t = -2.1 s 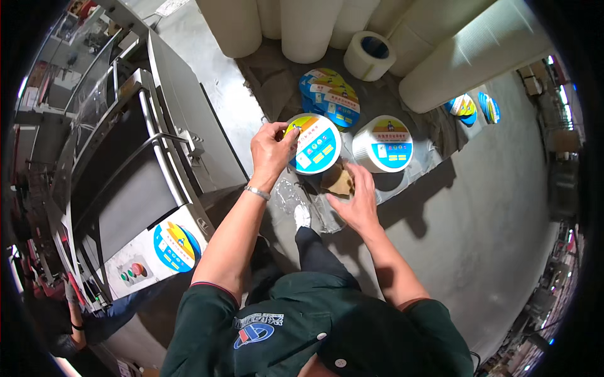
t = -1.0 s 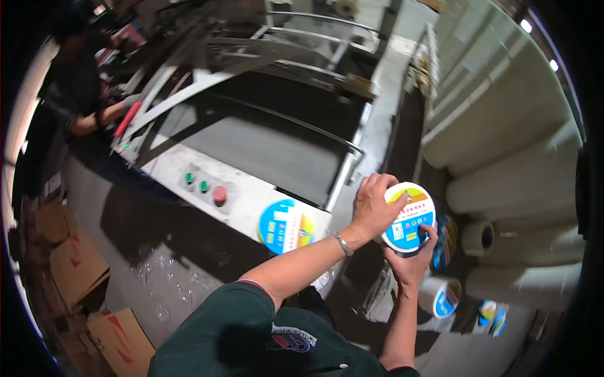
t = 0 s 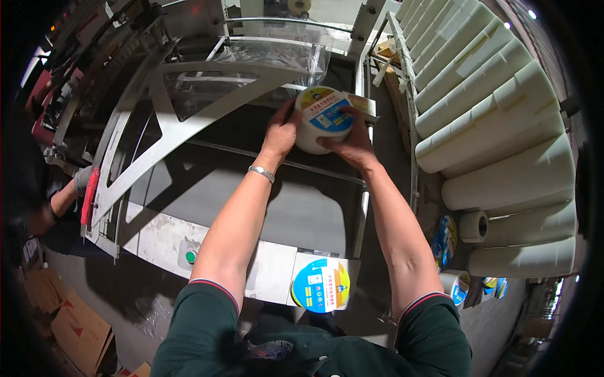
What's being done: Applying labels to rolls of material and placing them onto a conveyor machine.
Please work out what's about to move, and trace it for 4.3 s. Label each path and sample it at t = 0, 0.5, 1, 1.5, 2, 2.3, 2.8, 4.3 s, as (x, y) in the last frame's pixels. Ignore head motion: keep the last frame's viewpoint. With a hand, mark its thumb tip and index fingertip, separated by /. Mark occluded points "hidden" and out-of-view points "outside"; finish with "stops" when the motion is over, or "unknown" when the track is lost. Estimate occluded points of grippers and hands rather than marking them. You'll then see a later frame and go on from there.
white tape roll with round label: (321, 119) (289, 132) (289, 132) (289, 132) hidden hidden hidden hidden
white tape roll with round label: (454, 287) (454, 287) (460, 295) (464, 293) (484, 257) (430, 178) (337, 127) (501, 246)
white tape roll with yellow stripe: (473, 226) (473, 226) (473, 226) (473, 226) (473, 226) (473, 226) (473, 226) (433, 314)
left hand: (297, 110)/(297, 99) (289, 179)/(278, 154) (458, 297)/(465, 282) (458, 296)/(463, 276) (468, 269)/(477, 244) (396, 192)/(398, 161) (299, 136)/(299, 109) (481, 296)/(479, 285)
right hand: (317, 140)/(338, 109) (337, 193)/(362, 149) (453, 302)/(476, 306) (457, 303)/(474, 301) (463, 281)/(491, 259) (415, 207)/(445, 173) (324, 148)/(350, 116) (492, 301)/(487, 290)

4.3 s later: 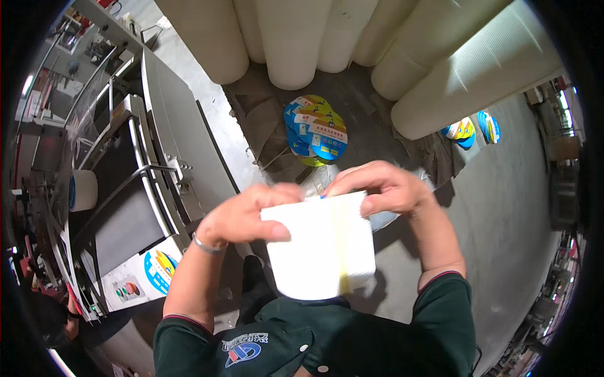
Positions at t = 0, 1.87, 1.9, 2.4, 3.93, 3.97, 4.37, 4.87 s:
white tape roll with yellow stripe: (319, 245) (98, 152) (99, 150) (77, 176) (73, 201) (73, 201) (73, 201) hidden
white mesh tape roll: hidden hidden hidden hidden (186, 262) (181, 263) (148, 270) (110, 278)
round blue and yellow label: hidden (66, 174) (68, 171) (54, 189) hidden hidden hidden hidden
round blue and yellow label: hidden hidden hidden hidden (299, 132) (298, 134) (281, 148) (99, 281)
left hand: (285, 225)/(300, 191) (84, 305)/(85, 286) (85, 308)/(86, 289) (83, 309)/(83, 290) (174, 248)/(193, 238) (170, 248)/(188, 238) (154, 250)/(170, 239) (128, 257)/(144, 240)
right hand: (355, 217)/(325, 196) (75, 191)/(68, 174) (75, 187)/(69, 171) (56, 201)/(58, 179) (307, 160)/(308, 138) (308, 161)/(307, 142) (306, 171)/(301, 162) (147, 290)/(128, 281)

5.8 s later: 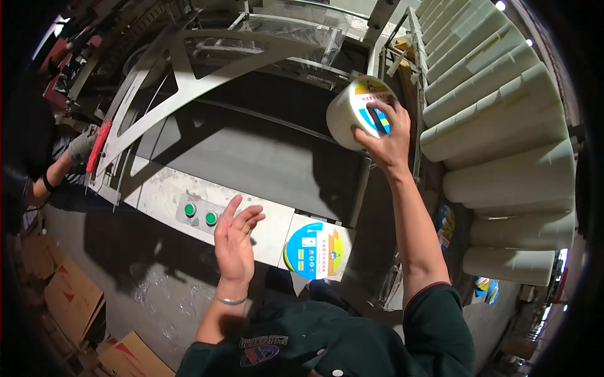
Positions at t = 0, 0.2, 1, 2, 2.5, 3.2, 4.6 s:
white mesh tape roll: (360, 114) (343, 96) (309, 90) (504, 235) (504, 235) hidden hidden
white mesh tape roll: hidden hidden hidden (547, 277) (457, 306) (416, 263) (343, 94)
round blue and yellow label: (375, 107) (350, 87) (315, 74) (520, 237) hidden hidden hidden
round blue and yellow label: hidden hidden hidden (458, 251) (458, 251) (453, 260) (347, 84)
left hand: (216, 217)/(240, 196) (202, 223)/(223, 202) (216, 250)/(230, 226) (476, 297)/(472, 287) (469, 293)/(465, 281) (402, 248)/(412, 249) (215, 244)/(227, 219)
right hand: (357, 134)/(368, 108) (337, 110)/(348, 87) (316, 83)/(333, 68) (552, 265)/(555, 266) (480, 280)/(466, 285) (454, 277)/(461, 267) (321, 102)/(346, 83)

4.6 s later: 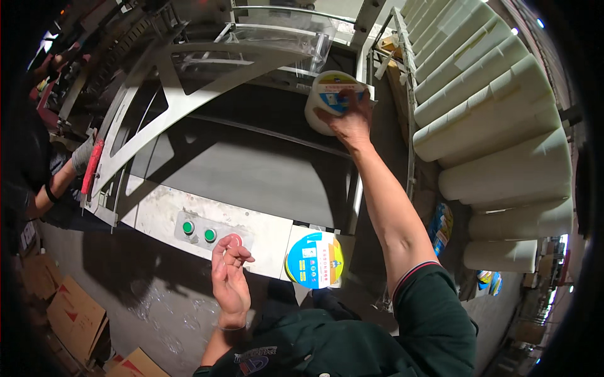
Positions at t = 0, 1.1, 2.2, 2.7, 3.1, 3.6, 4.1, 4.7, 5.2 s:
white mesh tape roll: (335, 104) (343, 125) (343, 125) hidden hidden hidden hidden hidden hidden
white mesh tape roll: (522, 255) hidden (426, 300) (410, 263) (405, 255) (391, 250) (356, 113) (356, 103) (430, 159)
white mesh tape roll: (500, 255) (500, 255) (500, 255) (500, 255) (500, 255) (500, 255) (500, 255) (500, 255) (468, 282)
round blue and yellow label: hidden hidden hidden (466, 245) (457, 266) (436, 264) (369, 106) (364, 91) (436, 149)
left hand: (218, 264)/(227, 237) (297, 286)/(301, 258) (450, 289)/(447, 285) (393, 255)/(403, 252) (383, 247)/(396, 242) (350, 244)/(370, 232) (247, 240)/(265, 215) (255, 242)/(268, 214) (404, 258)/(406, 243)
right hand: (314, 112)/(338, 91) (402, 149)/(407, 140) (464, 261)/(468, 252) (455, 254)/(459, 247) (436, 287)/(441, 274) (391, 295)/(422, 267) (349, 129)/(371, 108) (335, 107)/(362, 88) (517, 242)/(529, 244)

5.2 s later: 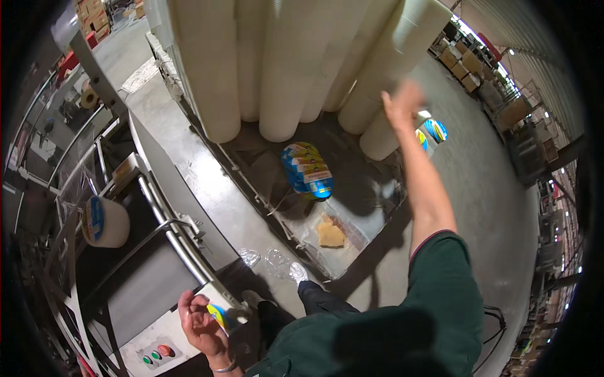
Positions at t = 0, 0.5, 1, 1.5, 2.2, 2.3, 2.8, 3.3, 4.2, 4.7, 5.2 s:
white mesh tape roll: (380, 170) (358, 243) (278, 262) (239, 263) (163, 311) (156, 314) (139, 281) (93, 231) (107, 242) stops
white mesh tape roll: (380, 125) (380, 125) (380, 125) (380, 125) (380, 125) (380, 125) (380, 125) (380, 125) (380, 125) (360, 173) (288, 269)
round blue and yellow label: (315, 177) (315, 177) (310, 175) (237, 269) (144, 332) (137, 337) (118, 292) (86, 223) (93, 234) (93, 234) hidden
left hand: (178, 315)/(182, 292) (342, 230)/(325, 207) (238, 271)/(251, 257) (198, 294)/(212, 272) (140, 341)/(144, 313) (136, 344)/(140, 317) (131, 355)/(128, 338) (136, 362)/(132, 344) (171, 335)/(170, 315) (329, 220)/(315, 200) (241, 263)/(261, 250)
right hand: (373, 96)/(393, 80) (369, 200)/(355, 199) (315, 193)/(312, 184) (267, 286)/(245, 281) (173, 369)/(153, 339) (164, 369)/(146, 341) (136, 319)/(127, 288) (95, 245)/(93, 218) (295, 111)/(309, 97) (377, 146)/(371, 151) (305, 188)/(306, 172)

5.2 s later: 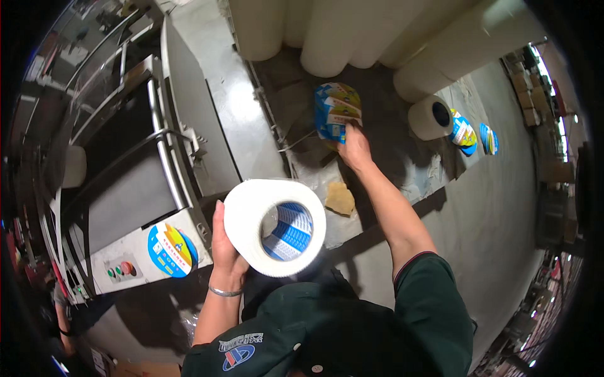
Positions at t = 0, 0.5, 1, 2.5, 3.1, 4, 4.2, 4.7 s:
white mesh tape roll: (275, 227) (227, 197) (174, 206) (90, 141) (90, 141) (90, 141) (90, 141) hidden
white mesh tape roll: (429, 118) (429, 118) (429, 118) (429, 118) (423, 116) (242, 206) (225, 194) (174, 213)
round blue and yellow label: (342, 114) (222, 181) (142, 219) (78, 139) (78, 139) hidden hidden hidden
round blue and yellow label: hidden hidden hidden hidden (366, 105) (334, 117) (263, 128) (136, 232)
left hand: (212, 206)/(244, 197) (154, 214)/(176, 196) (109, 239)/(124, 212) (89, 284)/(93, 263) (238, 210)/(249, 198) (180, 213)/(204, 198) (163, 217)/(186, 200) (117, 241)/(137, 217)
right hand: (332, 140)/(340, 123) (240, 213)/(205, 195) (140, 285)/(117, 250) (97, 147)/(97, 103) (427, 115)/(433, 112) (333, 135)/(328, 125) (284, 159)/(273, 141) (151, 285)/(133, 249)

